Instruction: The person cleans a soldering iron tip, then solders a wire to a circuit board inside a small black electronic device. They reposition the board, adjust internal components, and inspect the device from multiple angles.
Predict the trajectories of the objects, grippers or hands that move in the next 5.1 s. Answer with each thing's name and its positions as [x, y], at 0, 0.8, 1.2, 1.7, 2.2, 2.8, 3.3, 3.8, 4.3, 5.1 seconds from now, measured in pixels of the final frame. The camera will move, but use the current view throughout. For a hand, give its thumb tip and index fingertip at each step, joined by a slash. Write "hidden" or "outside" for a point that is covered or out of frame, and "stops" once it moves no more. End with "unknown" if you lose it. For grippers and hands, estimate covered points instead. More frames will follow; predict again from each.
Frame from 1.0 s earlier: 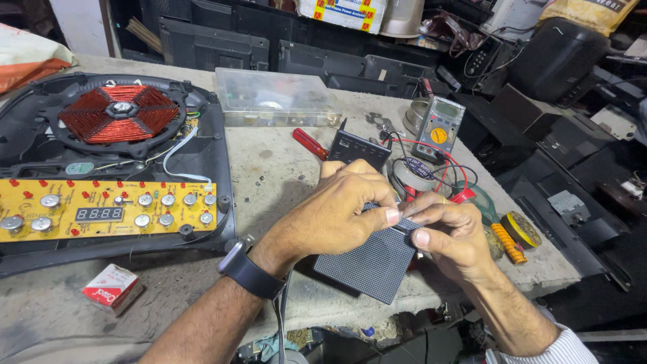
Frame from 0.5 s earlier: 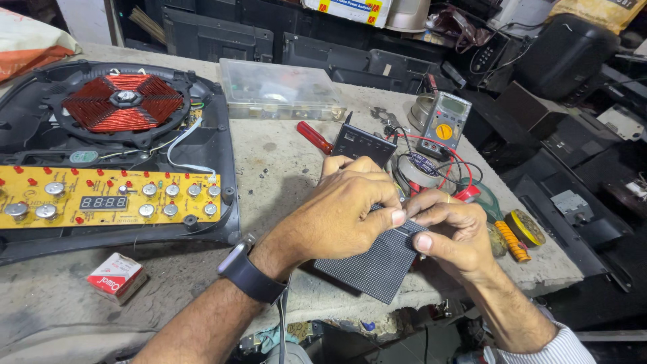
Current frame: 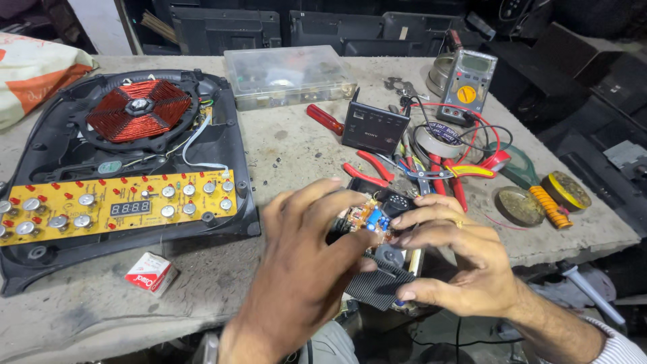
black clock radio with exposed circuit board: [374, 248] [371, 266] [377, 266] [376, 279] [381, 267] [382, 261] [384, 281] [383, 270] [379, 265] [380, 274]
left hand: [370, 270]/[358, 235] [360, 312]/[284, 237] [326, 317]/[296, 214] [321, 326]/[297, 233] [324, 317]/[309, 198] [323, 313]/[314, 195] [341, 323]/[313, 213] [326, 324]/[304, 198] [329, 321]/[309, 196] [339, 334]/[344, 235]
right hand: [402, 297]/[406, 245] [413, 227]/[400, 202] [416, 261]/[401, 198] [392, 312]/[419, 216] [399, 314]/[380, 286] [402, 320]/[383, 289] [429, 347]/[413, 306] [407, 253]/[408, 231] [393, 238]/[390, 223] [390, 248]/[380, 228]

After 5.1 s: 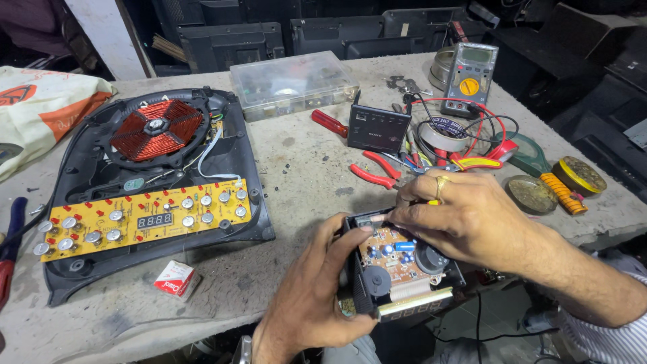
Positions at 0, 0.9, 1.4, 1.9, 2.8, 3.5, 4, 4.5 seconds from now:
black clock radio with exposed circuit board: [399, 263] [410, 265] [378, 222] [378, 222] [378, 222] [382, 233] [295, 274] outside
opened induction cooktop with yellow control board: [154, 184] [154, 184] [154, 184] [167, 171] [148, 166] [136, 173] stops
small red-handled cutters: [382, 173] [382, 173] [382, 173] [378, 161] [394, 159] [400, 165] [396, 170] [386, 167]
left hand: [365, 319]/[362, 225] [386, 316]/[366, 232] [335, 263]/[295, 183] [277, 192]/[236, 150] [257, 218]/[232, 189] [399, 281]/[317, 181] [301, 280]/[170, 231] [185, 350]/outside
right hand: [407, 235]/[396, 216] [443, 194]/[438, 179] [380, 157]/[380, 150] [383, 173]/[387, 161] [405, 176]/[416, 166] [404, 154]/[412, 149] [455, 154]/[457, 148] [399, 189]/[407, 175]

